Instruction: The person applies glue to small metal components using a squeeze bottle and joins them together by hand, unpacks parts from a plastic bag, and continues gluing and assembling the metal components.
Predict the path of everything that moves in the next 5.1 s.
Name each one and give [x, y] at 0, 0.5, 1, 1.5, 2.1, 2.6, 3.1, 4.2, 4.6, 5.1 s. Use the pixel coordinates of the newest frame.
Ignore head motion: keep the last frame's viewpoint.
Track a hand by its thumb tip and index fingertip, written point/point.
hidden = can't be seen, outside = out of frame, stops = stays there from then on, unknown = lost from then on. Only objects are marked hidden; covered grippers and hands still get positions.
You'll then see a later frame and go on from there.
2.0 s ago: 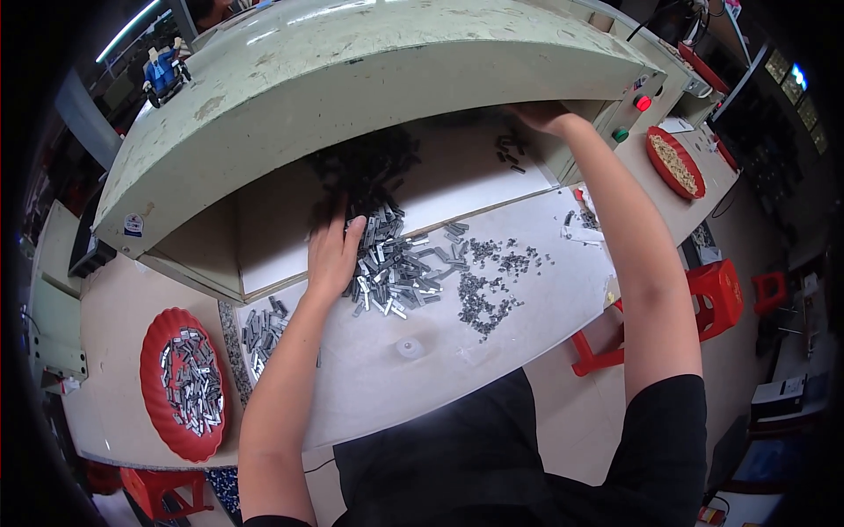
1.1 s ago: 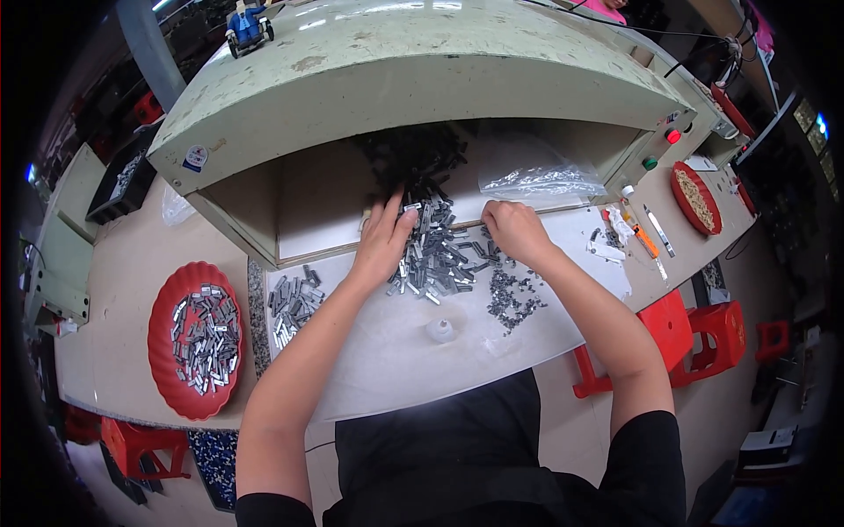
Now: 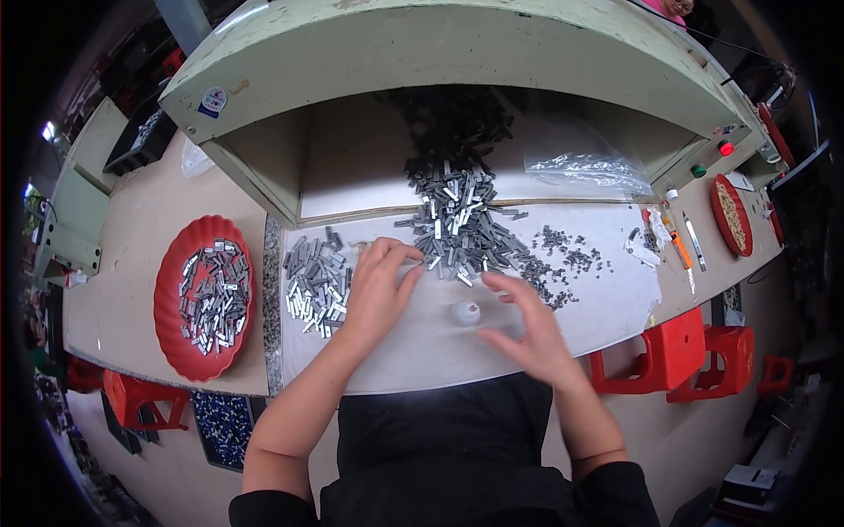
glue squeeze bottle: [467, 312] [494, 327] [503, 347] [505, 360] [503, 364] [520, 357] [529, 379] [519, 379] [518, 382] [569, 351]
small rectangular metal piece: [427, 260] [447, 314] [461, 371] [465, 358] [464, 359] [451, 349] [458, 351] [457, 350] [452, 351] [446, 351]
left hand: [419, 272]/[415, 258] [438, 322]/[433, 317] [461, 376]/[468, 358] [457, 363]/[458, 352] [459, 365]/[468, 343] [452, 357]/[458, 343] stops
right hand: [489, 319]/[492, 280] [469, 336]/[483, 311] [477, 362]/[492, 337] [469, 365]/[487, 345] [473, 363]/[485, 348] [510, 374]/[528, 350] [509, 401]/[547, 373] [497, 400]/[534, 376] [497, 399]/[531, 376] [549, 363]/[577, 342]

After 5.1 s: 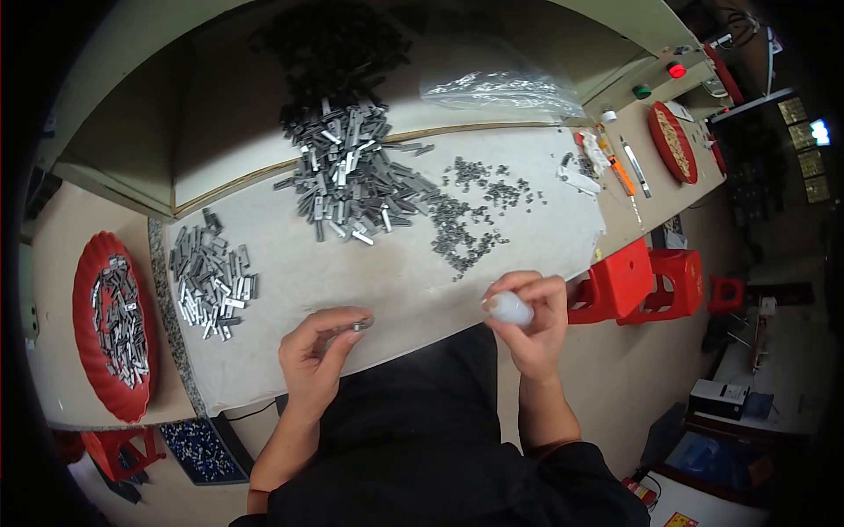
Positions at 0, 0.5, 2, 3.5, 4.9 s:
glue squeeze bottle: [509, 308] [539, 218] [505, 207] [493, 199] [450, 290]
right hand: [486, 322]/[517, 293] [521, 216]/[526, 206] [495, 211]/[502, 201] [484, 204]/[489, 192] [423, 306]/[423, 295]

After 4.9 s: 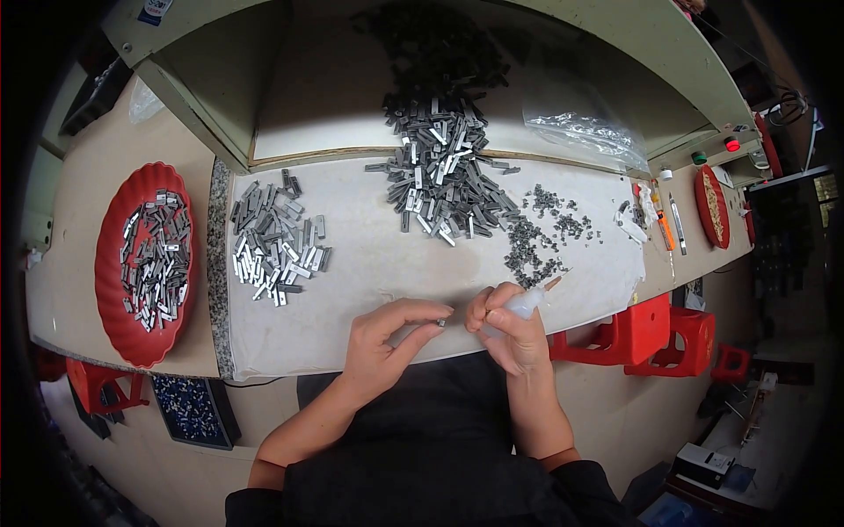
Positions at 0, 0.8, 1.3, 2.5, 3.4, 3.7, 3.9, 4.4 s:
glue squeeze bottle: [520, 307] [520, 310] [481, 317] hidden [487, 331] [486, 326] stops
small rectangular metal piece: [439, 321] [446, 314] [404, 320] [432, 325] [437, 317] stops
left hand: [435, 331]/[442, 314] [441, 322]/[442, 304] [399, 329]/[396, 314] [422, 331]/[421, 315] [424, 329]/[428, 310] [423, 322]/[426, 305] [425, 317]/[428, 299] [418, 319]/[425, 303]
right hand: [492, 316]/[493, 307] [488, 306]/[491, 299] [430, 313]/[430, 304] unknown

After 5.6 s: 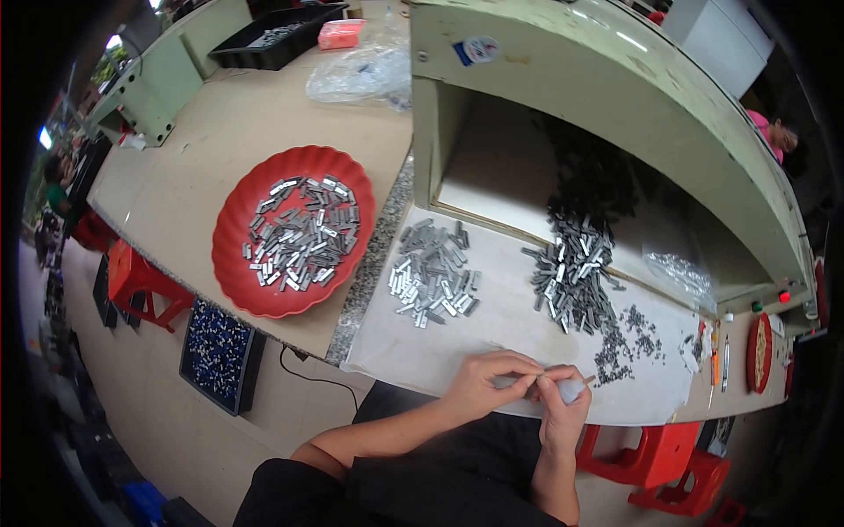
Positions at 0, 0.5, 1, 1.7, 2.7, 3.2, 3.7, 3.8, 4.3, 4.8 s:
glue squeeze bottle: [570, 390] [561, 387] [546, 390] [536, 389] [550, 373] [502, 361] [502, 361] [502, 361] hidden hidden
small rectangular metal piece: [537, 378] [538, 366] [315, 88] outside [258, 98] [263, 164] [291, 293] [280, 289] [210, 209] [235, 217]
large clear plastic bag: [359, 78] [359, 78] [364, 62] [369, 2] [311, 59] stops
left hand: [525, 377]/[534, 367] [532, 374]/[538, 366] [318, 73]/[319, 78] outside [256, 84]/[266, 87] [245, 207]/[256, 207] [274, 297]/[276, 282] [267, 293]/[269, 277] [199, 206]/[206, 196] [227, 226]/[228, 214]
right hand: [539, 379]/[544, 379] [546, 368]/[551, 371] [540, 372]/[544, 375] [535, 376]/[540, 375] [540, 361]/[548, 357] [544, 400]/[561, 390] [294, 292]/[300, 283] [281, 283]/[288, 276] [406, 80]/[416, 72] [405, 81]/[408, 71]

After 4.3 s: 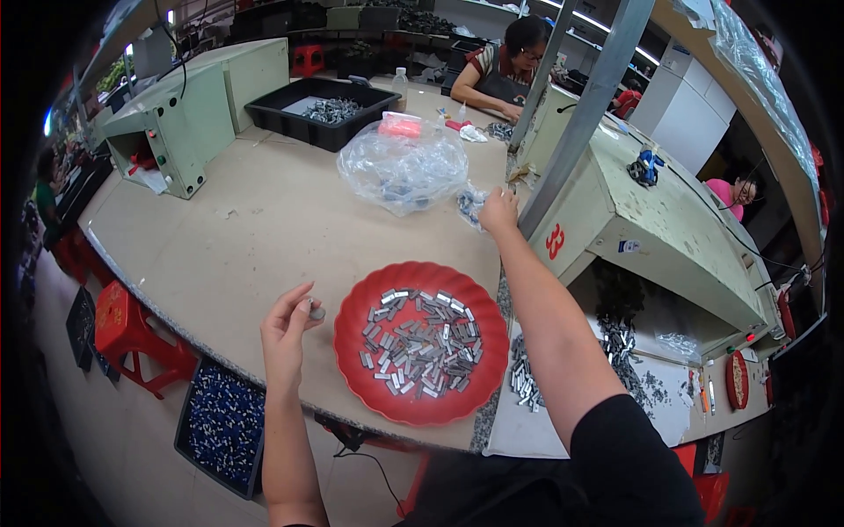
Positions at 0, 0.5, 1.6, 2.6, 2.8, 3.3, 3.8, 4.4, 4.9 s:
large clear plastic bag: [402, 167] [402, 167] [402, 167] [402, 167] [402, 167] [404, 195] [402, 206] [346, 127] [361, 201]
small clear bag of blue parts: [475, 204] [477, 201] [451, 221] [457, 216] [459, 214] [475, 190] [504, 183] stops
left hand: [304, 307]/[310, 296] [315, 327]/[315, 313] [415, 231]/[405, 222] [460, 204]/[456, 203] [452, 181]/[445, 171] [414, 260]/[420, 246] [357, 195]/[348, 193] [257, 126]/[269, 134] [293, 200]/[296, 222]
right hand: [480, 202]/[486, 196] [475, 201]/[477, 192] [468, 196]/[472, 197] [445, 219]/[440, 215] [465, 194]/[460, 193] [484, 180]/[486, 177] [437, 190]/[461, 182] [422, 118]/[422, 114] [361, 217]/[347, 209]

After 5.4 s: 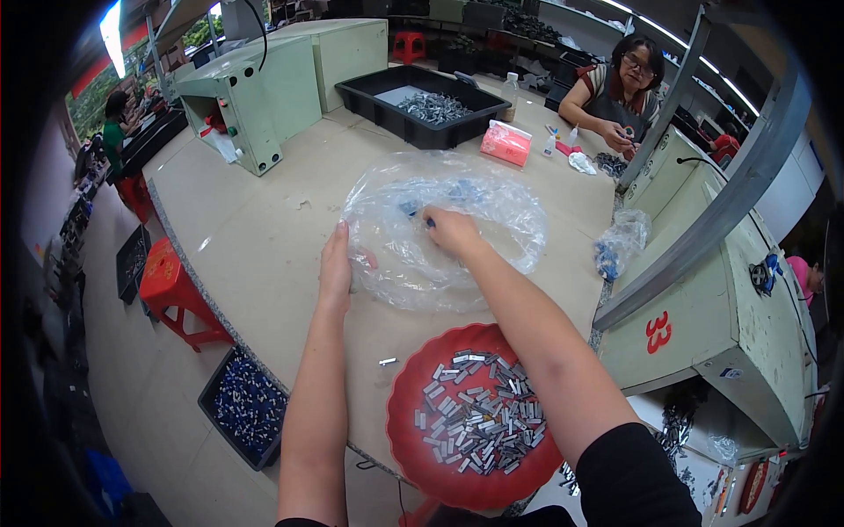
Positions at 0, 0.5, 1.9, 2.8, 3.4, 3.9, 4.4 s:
large clear plastic bag: [443, 231] [443, 237] [442, 237] [450, 239] [438, 230] [432, 225] [417, 227]
small clear bag of blue parts: [618, 245] [618, 245] [618, 245] [589, 176] [579, 199] [569, 203] [569, 203]
small blue plastic part: [430, 221] [488, 208] [471, 220] [455, 226] [455, 226] [455, 226] hidden
left hand: [341, 226]/[364, 234] [346, 236]/[366, 243] [343, 235]/[362, 234] [353, 236]/[373, 239] [338, 225]/[368, 219] [331, 226]/[360, 217] [312, 227]/[335, 209]
right hand: [434, 229]/[430, 219] [497, 203]/[479, 195] [491, 233]/[493, 215] [615, 160]/[613, 158] [584, 166]/[588, 147] [495, 141]/[491, 127] [449, 229]/[444, 210]

